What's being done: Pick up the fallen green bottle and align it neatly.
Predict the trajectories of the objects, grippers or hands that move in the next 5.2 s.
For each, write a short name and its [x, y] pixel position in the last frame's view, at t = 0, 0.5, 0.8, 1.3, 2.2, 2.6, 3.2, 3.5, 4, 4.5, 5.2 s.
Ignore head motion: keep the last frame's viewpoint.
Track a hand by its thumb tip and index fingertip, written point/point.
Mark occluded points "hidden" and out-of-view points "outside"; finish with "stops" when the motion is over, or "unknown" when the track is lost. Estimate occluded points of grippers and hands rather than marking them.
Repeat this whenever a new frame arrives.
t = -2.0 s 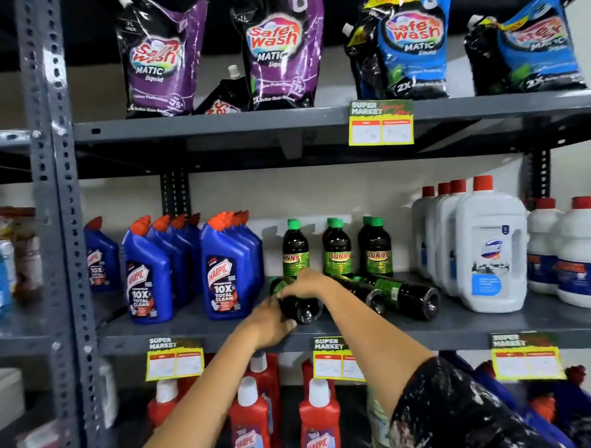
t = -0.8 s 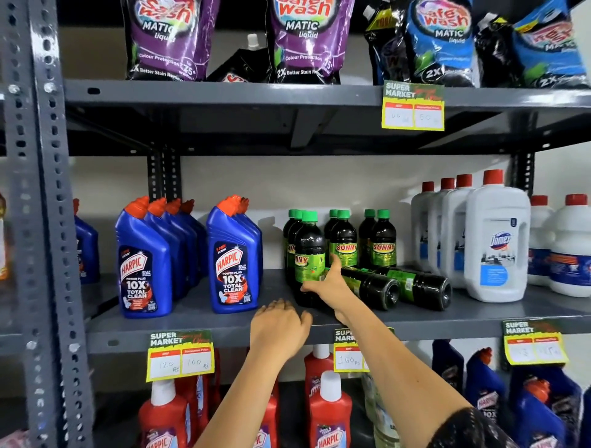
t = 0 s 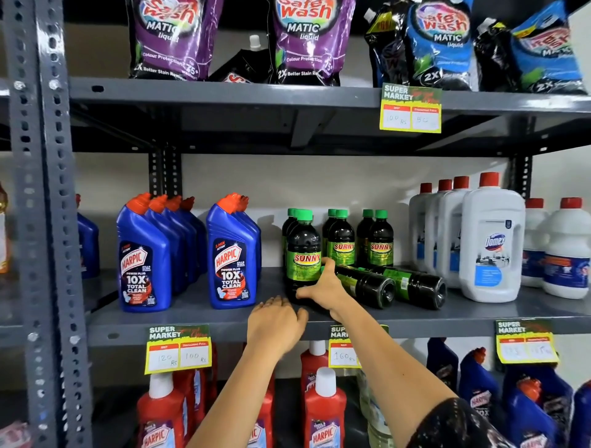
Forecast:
dark Sunny bottle with green cap: [364, 285] [350, 283] [343, 263] [356, 257] stops
dark Sunny bottle with green cap: [413, 286] [413, 286] [413, 286] [413, 286] [413, 286] [413, 286] [397, 259] stops
left hand: [298, 307]/[282, 302] [317, 306]/[286, 295] [319, 305]/[290, 296] [318, 305]/[289, 297] [319, 305]/[292, 295] [318, 305]/[291, 295] [317, 305]/[290, 295] [318, 306]/[290, 296] [318, 305]/[290, 296] [318, 305]/[292, 297] [317, 305]/[284, 295]
right hand: [295, 297]/[317, 264] [346, 298]/[358, 262] [338, 278]/[358, 241] [352, 271]/[374, 246] [337, 284]/[376, 247] [346, 274]/[389, 238] [383, 272]/[406, 249] [393, 274]/[404, 250] [392, 286]/[425, 250] [385, 289]/[429, 246] [384, 291]/[427, 247]

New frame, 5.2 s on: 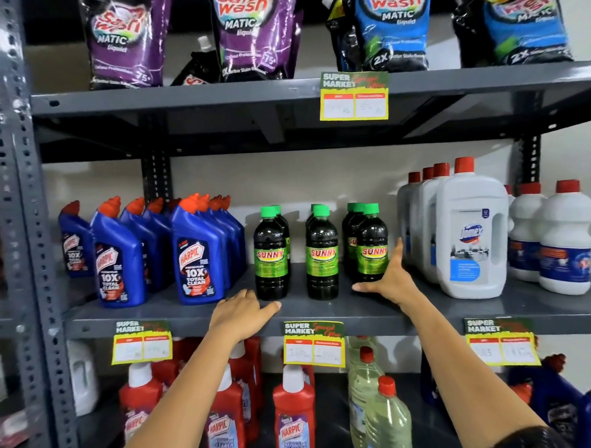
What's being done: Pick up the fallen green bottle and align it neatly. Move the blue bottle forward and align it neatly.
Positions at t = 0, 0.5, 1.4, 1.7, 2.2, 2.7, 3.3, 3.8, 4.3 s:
left hand: [279, 301]/[253, 291] [254, 296]/[246, 279] [147, 295]/[86, 269] [148, 294]/[88, 270] [146, 295]/[87, 272] [148, 294]/[91, 272] [144, 294]/[88, 274] [147, 295]/[88, 274] [146, 291]/[113, 272]
right hand: [353, 288]/[402, 240] [375, 241]/[410, 232] [191, 302]/[211, 278] [194, 301]/[213, 276] [194, 306]/[215, 278] [199, 307]/[216, 277] [197, 307]/[214, 278] [195, 307]/[215, 277] [249, 298]/[267, 282]

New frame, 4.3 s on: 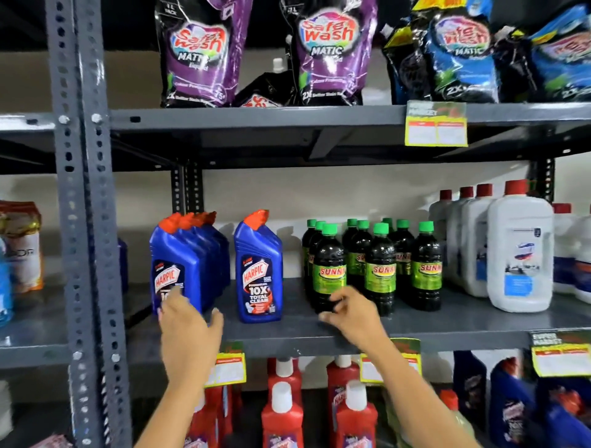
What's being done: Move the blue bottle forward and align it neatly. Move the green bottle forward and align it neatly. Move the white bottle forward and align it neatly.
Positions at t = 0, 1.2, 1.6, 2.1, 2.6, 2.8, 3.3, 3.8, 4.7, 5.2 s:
large white Domex bottle: [521, 250] [521, 250] [521, 250] [521, 250] [521, 250] [521, 250] [521, 250] [499, 251] [490, 251] [490, 251]
left hand: [216, 312]/[181, 292] [348, 318]/[324, 292] [343, 317]/[322, 294] [347, 318]/[318, 289] [347, 312]/[312, 281] [356, 312]/[315, 284] [335, 275]/[318, 269] [530, 311]/[499, 291] [526, 312]/[502, 289] [525, 314]/[492, 288]
right hand: [318, 316]/[331, 300] [374, 312]/[391, 286] [374, 311]/[390, 287] [390, 309]/[400, 293] [417, 309]/[431, 280] [417, 309]/[431, 282] [453, 314]/[463, 294] [564, 305]/[540, 283] [578, 280]/outside [579, 293]/outside

